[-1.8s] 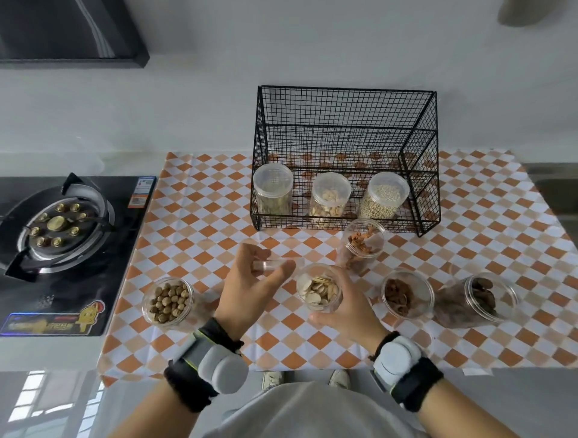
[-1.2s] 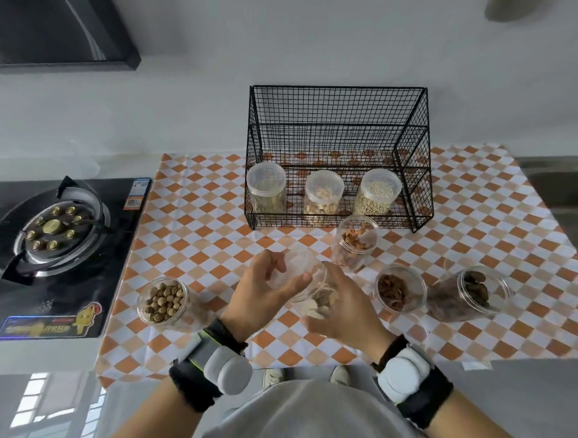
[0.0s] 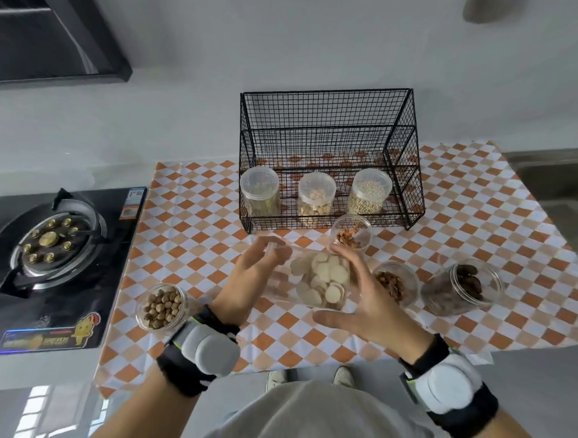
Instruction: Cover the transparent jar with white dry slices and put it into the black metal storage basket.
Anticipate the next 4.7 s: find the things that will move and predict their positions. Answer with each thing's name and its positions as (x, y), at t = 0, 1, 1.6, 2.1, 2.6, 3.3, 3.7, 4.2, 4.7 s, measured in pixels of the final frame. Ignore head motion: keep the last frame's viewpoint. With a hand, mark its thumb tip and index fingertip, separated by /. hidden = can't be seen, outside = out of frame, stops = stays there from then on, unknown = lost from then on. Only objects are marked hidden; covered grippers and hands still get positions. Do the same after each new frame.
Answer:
transparent jar with white dry slices: (314, 279) (318, 276) (338, 287) (354, 273) (395, 269) (428, 245) (419, 200) (411, 186) (399, 190)
clear round plastic lid: (274, 271) (277, 273) (301, 277) (315, 269) (355, 260) (397, 231) (399, 178) (412, 164) (403, 171)
left hand: (291, 252)/(293, 249) (290, 241)/(302, 248) (309, 246)/(322, 251) (335, 244)/(335, 241) (386, 230)/(383, 230) (480, 229)/(419, 200) (473, 184)/(412, 154) (449, 177)/(423, 141) (436, 187)/(416, 150)
right hand: (315, 317)/(329, 249) (332, 275)/(335, 250) (366, 248)/(349, 272) (390, 246)/(368, 246) (438, 257)/(419, 233) (474, 213)/(439, 248) (473, 196)/(461, 198) (434, 206)/(432, 192) (418, 209)/(413, 200)

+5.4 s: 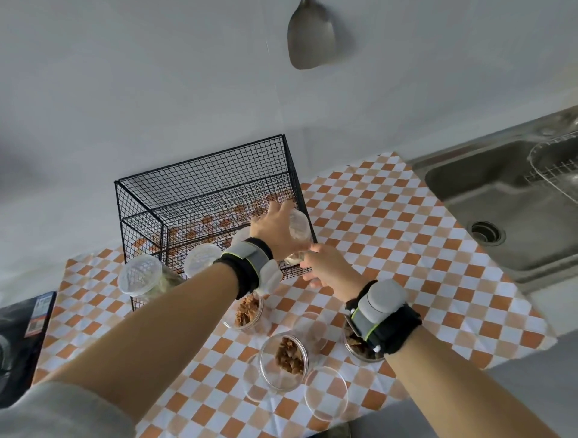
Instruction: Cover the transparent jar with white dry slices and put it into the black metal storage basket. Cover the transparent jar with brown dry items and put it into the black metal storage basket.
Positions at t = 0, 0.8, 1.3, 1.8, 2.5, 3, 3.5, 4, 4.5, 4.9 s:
transparent jar with brown dry items: (285, 359) (285, 359) (285, 359) (285, 359) (285, 359) (285, 360) (280, 357) (262, 368) (258, 375) (247, 383)
clear round plastic lid: (294, 226) (296, 234) (292, 236) stops
clear round plastic lid: (260, 380) (260, 380) (260, 380) (260, 380) (260, 380) (260, 380) (247, 375) (203, 381) (217, 375) (214, 381)
left hand: (318, 245)/(292, 204) (315, 252)/(293, 214) (313, 266)/(289, 224) (254, 307)/(238, 274) (254, 386)/(240, 345) (273, 401)/(257, 343) (257, 397)/(241, 342) (219, 403)/(210, 330) (225, 393)/(226, 331) (238, 391)/(231, 334)
right hand: (305, 255)/(304, 246) (301, 270)/(307, 257) (306, 289)/(309, 260) (289, 400)/(279, 309) (284, 408)/(279, 318) (284, 404)/(287, 321) (271, 394)/(279, 328) (256, 405)/(254, 338) (241, 420)/(246, 337) (231, 427)/(228, 348)

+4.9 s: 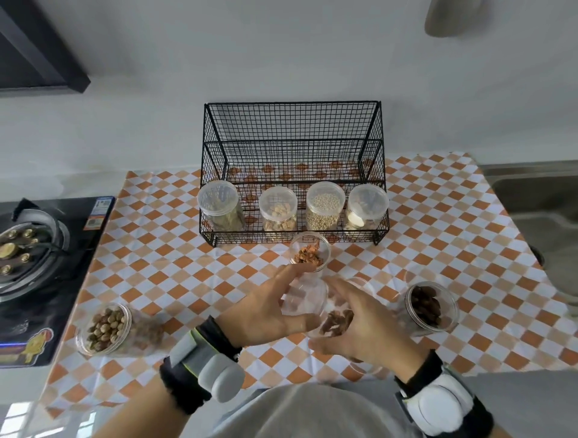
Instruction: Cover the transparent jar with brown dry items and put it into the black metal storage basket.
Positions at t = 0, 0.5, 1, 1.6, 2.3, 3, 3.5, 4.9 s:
transparent jar with brown dry items: (329, 312) (324, 297) (318, 286) (315, 282) (310, 281) (304, 261) (247, 216) (228, 155)
clear round plastic lid: (303, 301) (282, 283) (271, 279) (266, 274) (262, 274) (256, 258) (213, 194) (224, 136)
left hand: (321, 316)/(318, 267) (302, 280)/(290, 254) (279, 252)/(285, 263) (278, 249)/(279, 248) (273, 248)/(283, 255) (267, 237)/(272, 229) (247, 202)/(219, 170) (244, 150)/(220, 119)
right hand: (308, 345)/(314, 278) (324, 328)/(336, 263) (322, 322)/(335, 263) (321, 316)/(334, 252) (340, 262)/(326, 251) (333, 246)/(323, 232) (307, 259)/(293, 252) (309, 286)/(307, 261)

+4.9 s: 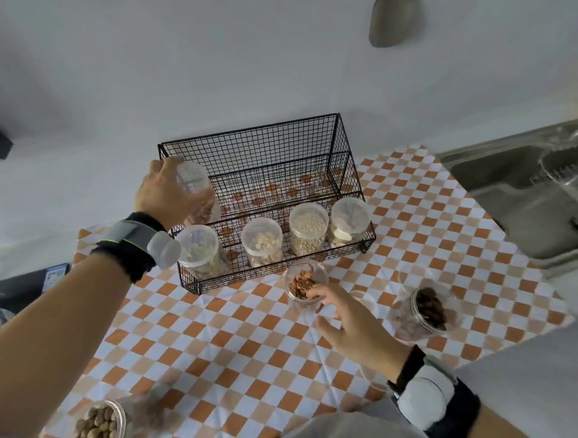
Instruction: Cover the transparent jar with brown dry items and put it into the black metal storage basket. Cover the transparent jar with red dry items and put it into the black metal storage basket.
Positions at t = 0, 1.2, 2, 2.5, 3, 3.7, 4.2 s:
transparent jar with brown dry items: (199, 199) (199, 209) stops
transparent jar with red dry items: (305, 285) (305, 285) (305, 285) (305, 285) (308, 287) (305, 285) (315, 312)
clear round plastic lid: (190, 180) (195, 201) (193, 206) stops
clear round plastic lid: (377, 371) (377, 371) (377, 371) (377, 371) (382, 367) (377, 349) (367, 326)
left hand: (215, 189)/(181, 160) (220, 211)/(188, 196) (270, 217)/(242, 184) (328, 288)/(306, 238) (327, 310)/(299, 253) (327, 311)/(302, 268) (324, 343)/(313, 281)
right hand: (315, 319)/(308, 293) (316, 320)/(308, 293) (339, 331)/(334, 298) (365, 375)/(359, 335) (374, 394)/(370, 342) (369, 374)/(367, 324) (361, 355)/(363, 295)

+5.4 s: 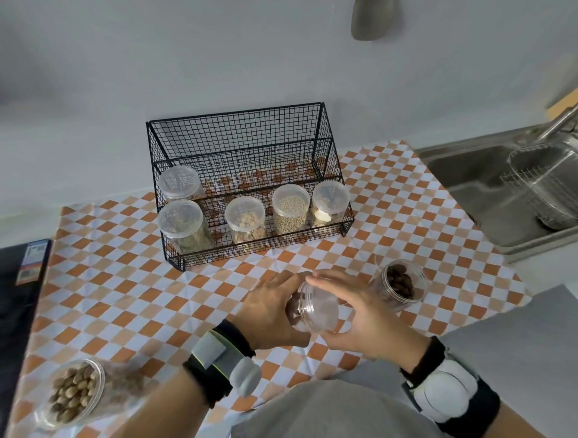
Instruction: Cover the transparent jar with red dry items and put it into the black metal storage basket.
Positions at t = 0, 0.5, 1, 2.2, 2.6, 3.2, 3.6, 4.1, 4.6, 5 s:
transparent jar with red dry items: (301, 305) (299, 309) (286, 307) (277, 314) (280, 307) (286, 291) (275, 261) (248, 190) (230, 152) (228, 157)
clear round plastic lid: (319, 305) (316, 307) (301, 302) (300, 303) (299, 295) (296, 281) (275, 244) (250, 157) (231, 122) (226, 129)
left hand: (314, 336)/(313, 276) (313, 336)/(309, 277) (302, 331)/(295, 272) (305, 342)/(298, 279) (307, 330)/(295, 274) (311, 312)/(291, 253) (302, 279)/(270, 229) (243, 238)/(194, 205) (208, 215)/(188, 214) (200, 216)/(181, 213)
right hand: (317, 332)/(306, 276) (319, 333)/(298, 283) (293, 298)/(302, 271) (298, 322)/(283, 265) (288, 297)/(296, 281) (285, 275)/(290, 263) (259, 259)/(267, 225) (225, 171)/(246, 138) (209, 137)/(234, 105) (207, 144)/(229, 115)

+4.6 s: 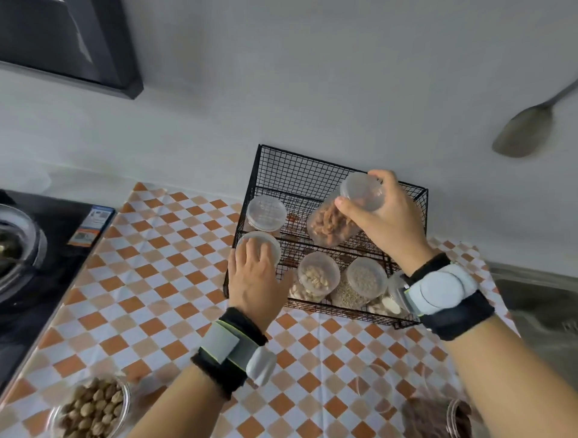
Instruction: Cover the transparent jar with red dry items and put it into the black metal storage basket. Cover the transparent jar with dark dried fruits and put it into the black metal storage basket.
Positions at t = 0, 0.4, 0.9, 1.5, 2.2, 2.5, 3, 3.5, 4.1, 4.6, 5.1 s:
transparent jar with red dry items: (341, 215) (331, 214) (318, 220) (310, 228) (311, 231) stops
transparent jar with dark dried fruits: (437, 419) (437, 419) (437, 419) (437, 419) (437, 419) (437, 419) (437, 419) (437, 419) (427, 414) (421, 412) (429, 419)
clear round plastic lid: (362, 191) (346, 191) (329, 203) (317, 218) (316, 224) stops
clear round plastic lid: (373, 385) (373, 385) (373, 385) (373, 385) (373, 385) (373, 385) (373, 385) (373, 385) (377, 385) (433, 359) (488, 394)
left hand: (293, 266)/(268, 253) (278, 259)/(261, 247) (278, 257)/(260, 246) (278, 257)/(260, 246) (280, 258)/(262, 247) (287, 263)/(270, 252) (371, 352)/(360, 324) (393, 428)/(395, 366) (393, 415)/(391, 361) (478, 377)/(431, 335) (536, 429)/(476, 387)
right hand: (338, 200)/(368, 175) (324, 198)/(352, 177) (310, 212)/(337, 194) (299, 228)/(325, 209) (295, 234)/(322, 212) (322, 250)/(344, 223) (449, 341)/(468, 309) outside/(513, 397) outside/(477, 414) outside/(462, 404) outside/(475, 406)

